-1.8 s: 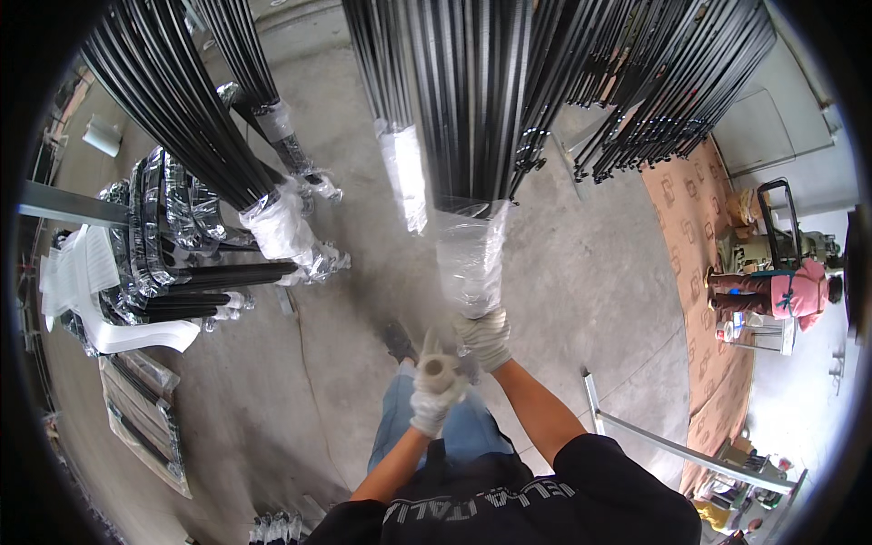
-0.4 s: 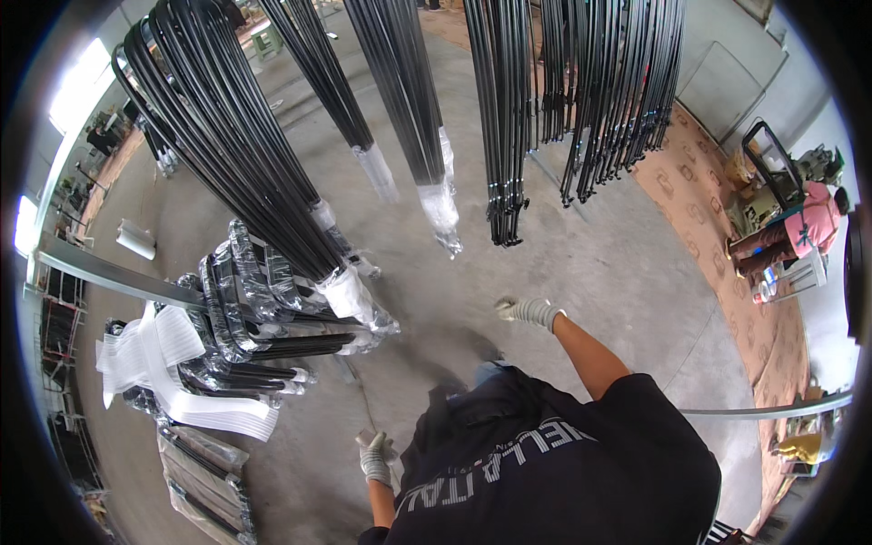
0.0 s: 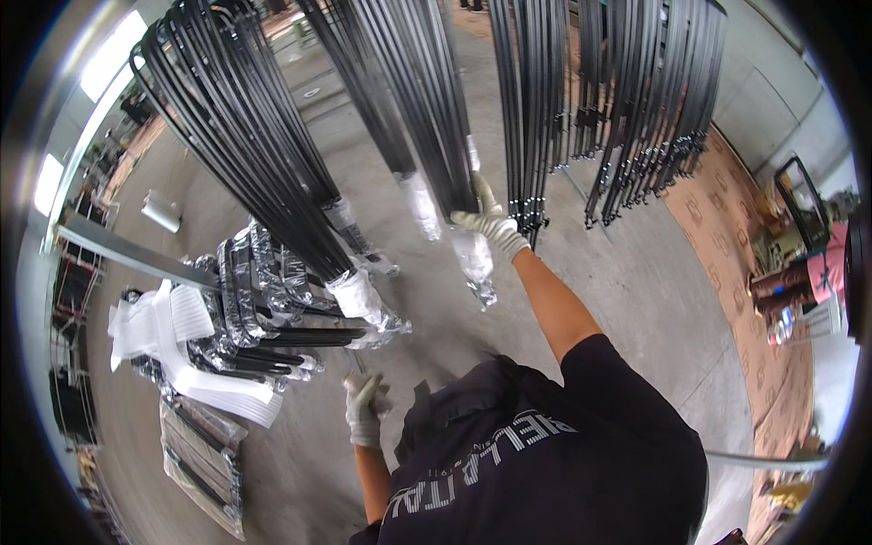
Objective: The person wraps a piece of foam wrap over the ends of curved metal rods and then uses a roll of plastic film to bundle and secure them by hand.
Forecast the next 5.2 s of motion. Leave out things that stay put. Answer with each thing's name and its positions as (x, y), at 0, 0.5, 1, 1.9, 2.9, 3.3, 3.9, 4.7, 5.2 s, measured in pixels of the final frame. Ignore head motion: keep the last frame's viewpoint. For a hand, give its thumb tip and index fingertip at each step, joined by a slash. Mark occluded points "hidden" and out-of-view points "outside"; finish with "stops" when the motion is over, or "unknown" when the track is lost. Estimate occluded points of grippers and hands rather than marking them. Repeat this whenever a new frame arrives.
roll of clear plastic film: (369, 395) (444, 243) (433, 242) (336, 274) (425, 360) (423, 351) (485, 338) (533, 340) (504, 345)
bundle of curved black rods with wrapped ends: (252, 170) (252, 170) (252, 170) (268, 175) (270, 196) stops
left hand: (377, 380)/(373, 376) (451, 232)/(446, 226) (442, 229)/(438, 224) (348, 264)/(337, 261) (427, 350)/(429, 351) (442, 352)/(416, 341) outside (342, 484)/(344, 481) (386, 312)/(347, 306)
right hand: (458, 217)/(476, 182) (474, 197)/(459, 193) (480, 182)/(467, 197) (359, 259)/(351, 263) (441, 344)/(443, 342) (422, 342)/(425, 351) (464, 343)/(460, 326) (514, 333)/(516, 319) (486, 338)/(486, 327)

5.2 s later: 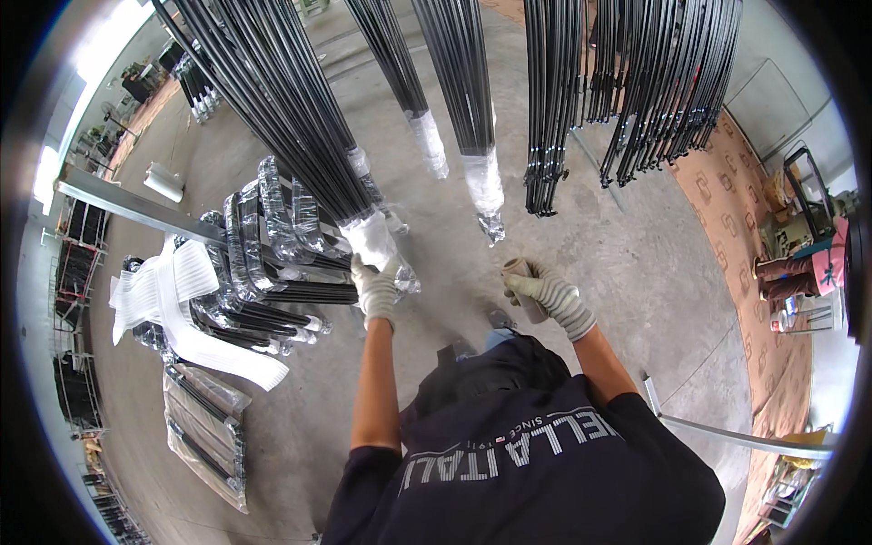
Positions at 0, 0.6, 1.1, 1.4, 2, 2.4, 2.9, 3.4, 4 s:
roll of clear plastic film: (526, 289) (548, 307) (573, 251) (569, 256) (548, 226) (563, 243) (563, 235) (537, 252) (422, 297)
bundle of curved black rods with wrapped ends: (461, 82) (461, 82) (461, 82) (461, 82) (461, 82) (411, 54) (252, 122) stops
bundle of curved black rods with wrapped ends: (286, 123) (262, 110) (241, 108) (238, 121) (265, 99) stops
left hand: (399, 260)/(357, 256) (373, 222)/(341, 226) (359, 217)/(315, 227) (350, 224)/(314, 231) (482, 193)/(438, 180) (475, 173)/(436, 168) (503, 295)/(499, 292) (527, 265)/(514, 263) (429, 318)/(423, 311)
right hand: (508, 280)/(507, 271) (530, 298)/(528, 296) (560, 237)/(557, 234) (556, 248)/(553, 246) (546, 204)/(536, 210) (562, 223)/(552, 228) (561, 221)/(553, 221) (533, 227)/(520, 243) (406, 295)/(408, 298)

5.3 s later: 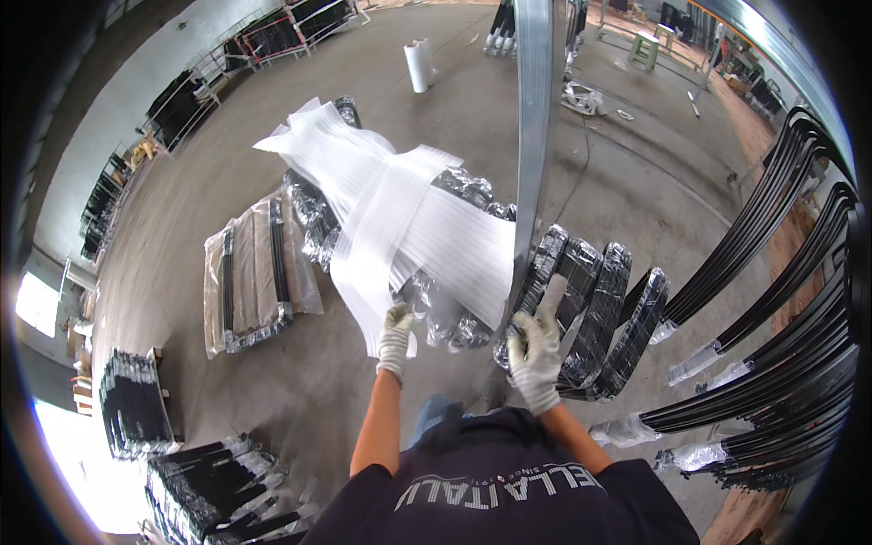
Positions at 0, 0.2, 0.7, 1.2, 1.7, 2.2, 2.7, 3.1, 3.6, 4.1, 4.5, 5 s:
white foam wrap strip: (371, 245) (371, 245) (408, 232) (414, 248) (415, 324) (522, 447) outside outside (673, 532) (710, 500) (707, 495) (717, 497)
bunch of curved black rods with bare ends: (790, 429) (790, 429) (790, 429) (790, 429) (790, 429) (790, 429) (790, 429) (790, 429) (778, 400) (781, 400) (787, 425) (781, 425)
left hand: (411, 315)/(404, 304) (382, 271)/(361, 256) (382, 255)/(382, 254) (419, 324)/(423, 315) (386, 278)/(413, 286) (495, 342)/(511, 334) (579, 543)/(601, 533) outside/(645, 534) (708, 451)/(716, 434) (706, 466)/(712, 454) (726, 463)/(727, 459) (722, 475)/(722, 463)
right hand: (517, 339)/(523, 320) (494, 347)/(496, 333) (434, 378)/(440, 369) (464, 323)/(469, 316) (461, 411)/(467, 391) (524, 538)/(534, 528) outside outside (678, 524)/(676, 517) (681, 489)/(681, 484) (683, 481)/(685, 477) (693, 482)/(689, 479)

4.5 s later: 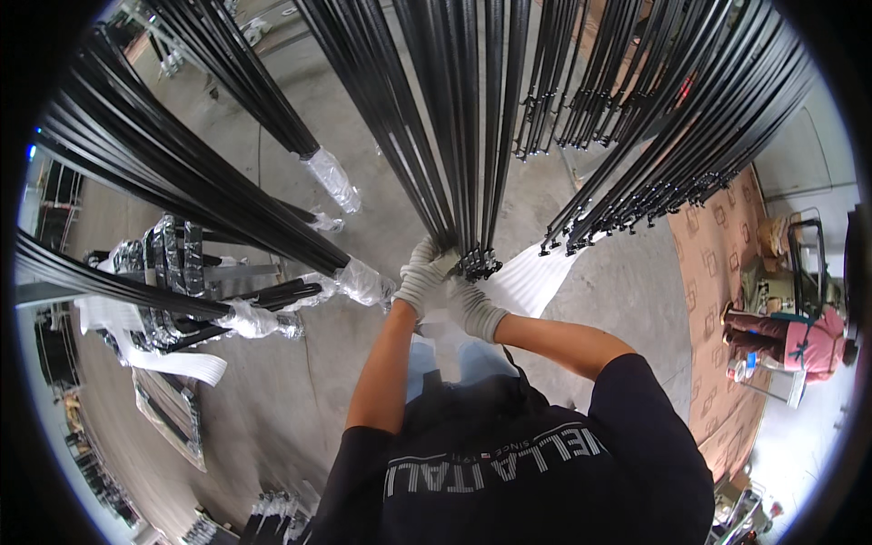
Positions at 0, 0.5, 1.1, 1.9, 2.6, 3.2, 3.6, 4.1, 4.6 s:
white foam wrap strip: (518, 286) (533, 282) (551, 266) (536, 277) (497, 301) (512, 184) (514, 169) (498, 159) (500, 159)
bundle of curved black rods with wrapped ends: (204, 188) (204, 188) (204, 188) (204, 188) (204, 188) outside (304, 22) stops
bunch of curved black rods with bare ends: (436, 136) (459, 143) (469, 142) (466, 142) (337, 186) stops
left hand: (457, 249)/(457, 240) (486, 260)/(478, 242) (475, 257)/(473, 245) (491, 251)/(489, 249) (448, 218)/(453, 215) (375, 124)/(387, 133) (368, 139)/(370, 145) (384, 139)/(373, 119) (395, 117)/(376, 100)
right hand: (457, 293)/(459, 286) (459, 291)/(458, 288) (506, 276)/(497, 261) (486, 278)/(486, 267) (527, 305)/(533, 306) (468, 140)/(483, 145) (446, 153)/(446, 154) (410, 124)/(412, 123) (428, 112)/(432, 108)

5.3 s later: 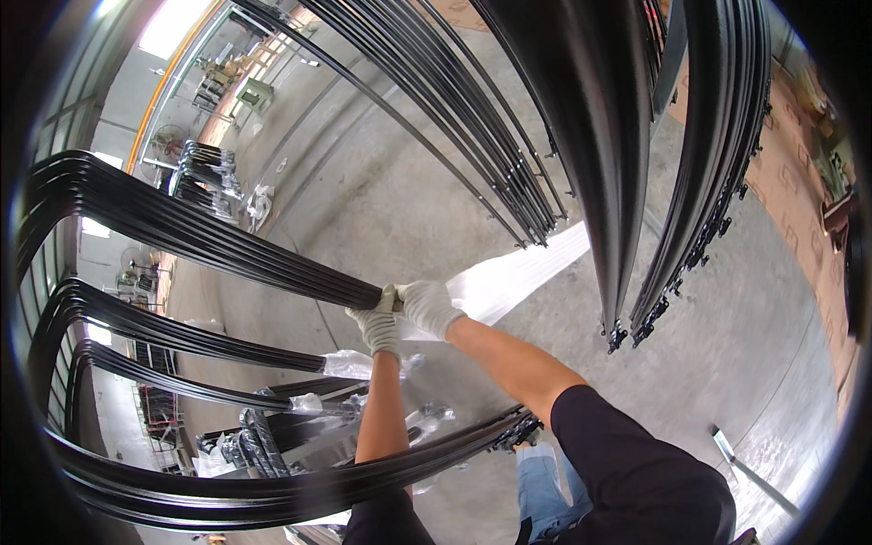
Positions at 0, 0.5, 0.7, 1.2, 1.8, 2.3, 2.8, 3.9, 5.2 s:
white foam wrap strip: (497, 286) (526, 392) (578, 450) (544, 463) (558, 444) (556, 432) (547, 437) (559, 449) (527, 469)
bundle of curved black rods with wrapped ends: (238, 245) (257, 524) stops
bunch of curved black rods with bare ends: (286, 493) (286, 493) (286, 493) (286, 493) (286, 493) (389, 459) (386, 487) (379, 483) (356, 505)
left hand: (391, 285)/(358, 290) (400, 443)/(394, 428) (477, 513)/(468, 486) (496, 465)/(480, 445) (504, 442)/(481, 418) (504, 426)/(501, 410) (512, 416)/(516, 397) (477, 439)/(475, 419) (492, 419)/(501, 409)
right hand: (395, 301)/(398, 295) (511, 382)/(527, 335) (575, 475)/(567, 441) (559, 472)/(543, 440) (536, 431)/(545, 415) (534, 417)/(536, 407) (532, 411)/(541, 402) (502, 431)/(508, 425) (514, 439)/(520, 426)

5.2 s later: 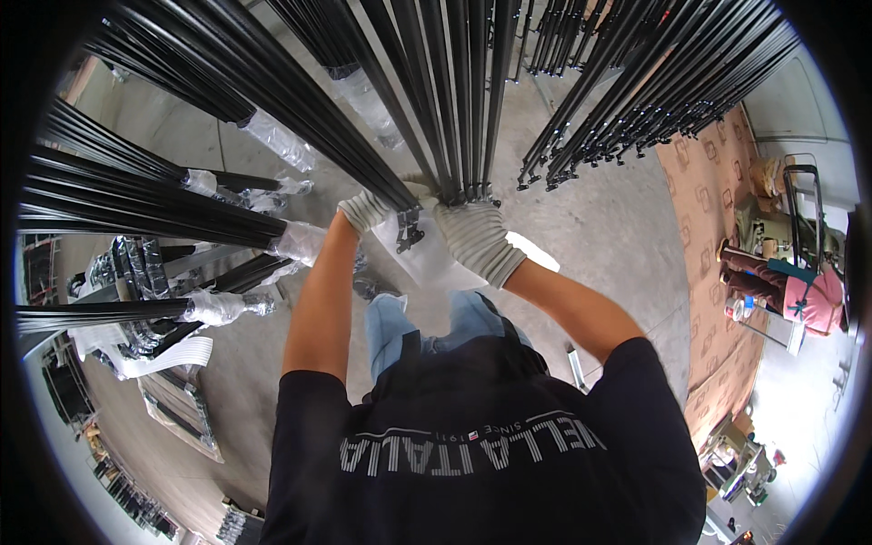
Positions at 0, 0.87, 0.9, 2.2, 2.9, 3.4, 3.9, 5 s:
white foam wrap strip: (443, 256) (432, 283) (438, 280) (436, 277) (426, 265) (411, 286) (424, 256) (440, 237)
bunch of curved black rods with bare ends: (368, 109) (358, 122) (385, 116) (355, 142) (324, 128) (319, 137) (289, 131) (280, 149)
left hand: (422, 189)/(430, 185) (389, 198)/(407, 192) (396, 192)/(416, 187) (417, 239)/(425, 229) (412, 218)/(424, 204) (402, 215)/(411, 208) (406, 222)/(415, 205) (398, 241)/(416, 222)
right hand: (439, 215)/(444, 207) (426, 242)/(433, 237) (431, 243)/(438, 236) (418, 244)/(414, 236) (455, 227)/(448, 226) (417, 250)/(423, 231) (449, 230)/(444, 216) (466, 224)/(444, 220)

